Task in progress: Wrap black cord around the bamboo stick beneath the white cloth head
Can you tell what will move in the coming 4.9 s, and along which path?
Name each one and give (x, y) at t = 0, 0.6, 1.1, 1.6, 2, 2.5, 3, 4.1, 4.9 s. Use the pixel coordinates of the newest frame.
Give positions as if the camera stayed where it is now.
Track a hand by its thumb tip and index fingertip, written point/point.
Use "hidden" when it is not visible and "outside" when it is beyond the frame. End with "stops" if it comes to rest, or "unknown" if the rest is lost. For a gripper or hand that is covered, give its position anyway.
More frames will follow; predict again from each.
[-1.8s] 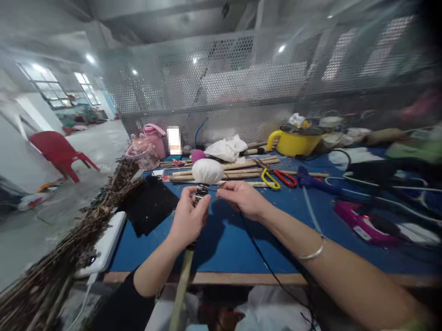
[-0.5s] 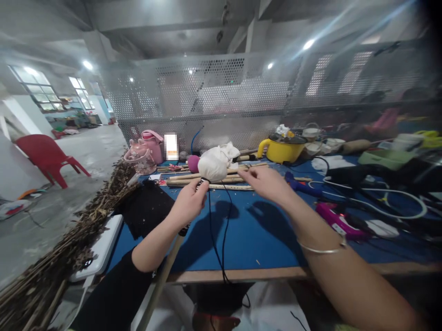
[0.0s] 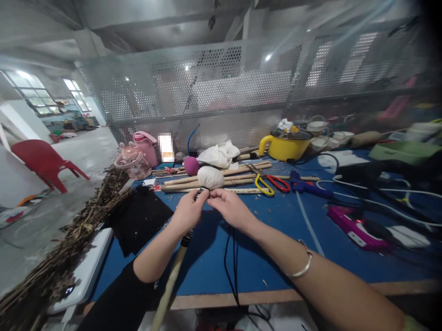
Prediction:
bamboo stick with white cloth head: (191, 228) (197, 226) (200, 225) (195, 231) (195, 229) (200, 231) (195, 239) (194, 240) (196, 234)
left hand: (210, 189)/(209, 199) (209, 196)/(203, 200) (210, 195)/(212, 202) (212, 203)/(205, 194) (213, 203)/(204, 192) (215, 202)/(216, 202) (213, 208)/(207, 197) (214, 207)/(207, 198) (212, 200)/(206, 193)
right hand: (209, 197)/(209, 200) (213, 193)/(215, 201) (214, 194)/(215, 195) (209, 199)/(211, 201) (214, 194)/(215, 198) (217, 198)/(216, 198) (210, 198)/(212, 202) (208, 199)/(211, 203) (213, 197)/(217, 198)

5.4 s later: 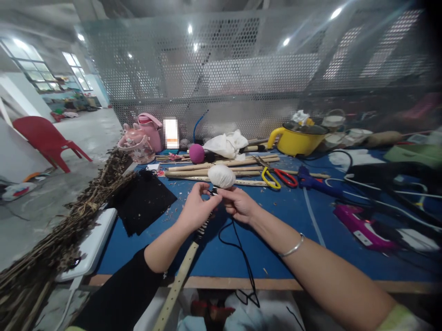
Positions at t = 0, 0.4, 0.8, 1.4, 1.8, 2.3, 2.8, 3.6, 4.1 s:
bamboo stick with white cloth head: (202, 229) (193, 227) (200, 224) (199, 229) (197, 225) (202, 220) (206, 222) (191, 227) (192, 226)
left hand: (220, 194)/(214, 190) (215, 194)/(209, 187) (220, 191)/(211, 183) (220, 201)/(212, 189) (217, 192)/(209, 185) (219, 191)/(209, 182) (217, 190)/(223, 197) (212, 196)/(208, 185) (211, 192)/(206, 183)
right hand: (217, 191)/(221, 193) (221, 188)/(224, 194) (221, 185)/(226, 188) (213, 189)/(217, 194) (228, 184)/(227, 188) (220, 184)/(224, 187) (223, 189)/(223, 191) (221, 185)/(216, 187) (219, 189)/(216, 190)

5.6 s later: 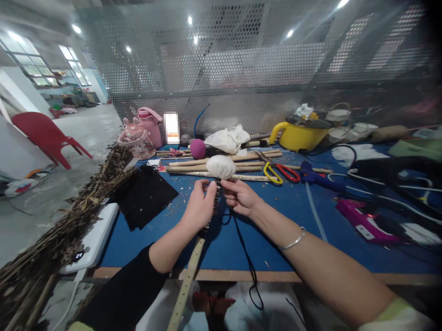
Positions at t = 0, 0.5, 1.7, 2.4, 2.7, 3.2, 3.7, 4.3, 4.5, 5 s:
bamboo stick with white cloth head: (206, 224) (200, 215) (196, 223) (196, 220) (196, 222) (198, 221) (205, 221) (209, 217) (210, 217) (210, 221)
black cord: (244, 250) (241, 238) (240, 240) (239, 238) (239, 235) (238, 237) (240, 239) (242, 235) (241, 230) (240, 230)
left hand: (217, 183)/(214, 184) (218, 182)/(216, 182) (217, 184)/(215, 189) (212, 180)/(214, 186) (215, 182)/(214, 189) (216, 184)/(213, 184) (218, 180)/(224, 190) (223, 186)/(219, 189) (221, 184)/(224, 193) (226, 189)/(215, 179)
right hand: (221, 183)/(224, 184) (223, 184)/(223, 187) (224, 184)/(213, 177) (223, 188)/(217, 188) (226, 187)/(219, 187) (224, 187)/(220, 185) (225, 185)/(226, 188) (227, 180)/(230, 180) (227, 180)/(229, 180) (222, 180)/(222, 182)

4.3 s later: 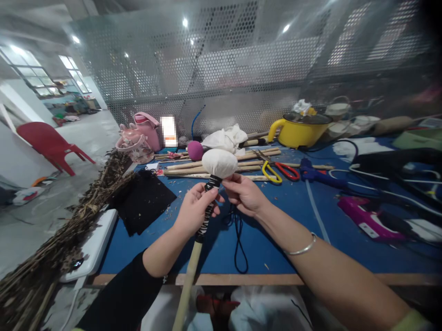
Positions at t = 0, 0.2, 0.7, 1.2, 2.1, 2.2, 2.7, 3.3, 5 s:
bamboo stick with white cloth head: (204, 222) (205, 222) (206, 225) (200, 222) (203, 221) (203, 219) (202, 220) (202, 222) (152, 232)
black cord: (238, 238) (237, 233) (237, 233) (236, 221) (238, 222) (237, 220) (239, 220) (238, 221) hidden
left hand: (218, 189)/(215, 192) (215, 187)/(219, 196) (221, 192)/(211, 182) (216, 191)/(207, 181) (218, 192)/(208, 181) (218, 191)/(209, 181) (216, 191)/(208, 182) (217, 193)/(209, 183) (145, 179)/(153, 183)

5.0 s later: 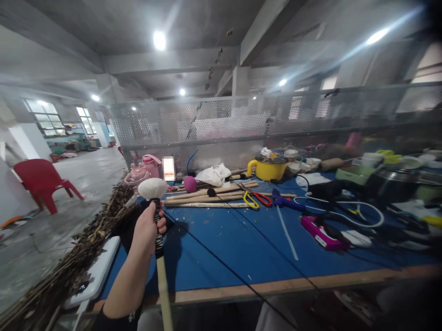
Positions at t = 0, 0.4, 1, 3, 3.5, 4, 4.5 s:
bamboo stick with white cloth head: (159, 244) (165, 250) (168, 237) (169, 253) (183, 243) (191, 232) (192, 232)
black cord: hidden (222, 258) (199, 274) (235, 258) (236, 270) (233, 248) (232, 245)
left hand: (158, 201)/(162, 206) (167, 209)/(171, 214) (168, 221)/(175, 228) (176, 226)/(182, 231) (199, 216)/(199, 216) (207, 201)/(206, 207) (205, 204)/(205, 211)

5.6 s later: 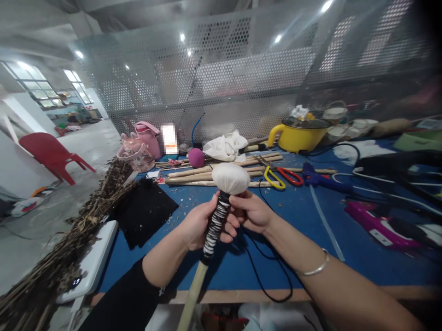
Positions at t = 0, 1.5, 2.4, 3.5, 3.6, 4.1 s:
bamboo stick with white cloth head: (214, 232) (219, 227) (207, 226) (208, 228) (206, 229) (198, 232)
left hand: (218, 194)/(235, 215) (225, 194)/(228, 200) (224, 197)/(215, 190) (218, 196)/(229, 207) (215, 193)/(222, 197) (220, 199)/(210, 191)
right hand: (230, 199)/(228, 201) (227, 185)/(230, 190) (231, 186)/(229, 189) (227, 191)/(223, 193) (224, 193)/(227, 195) (222, 194)/(224, 202)

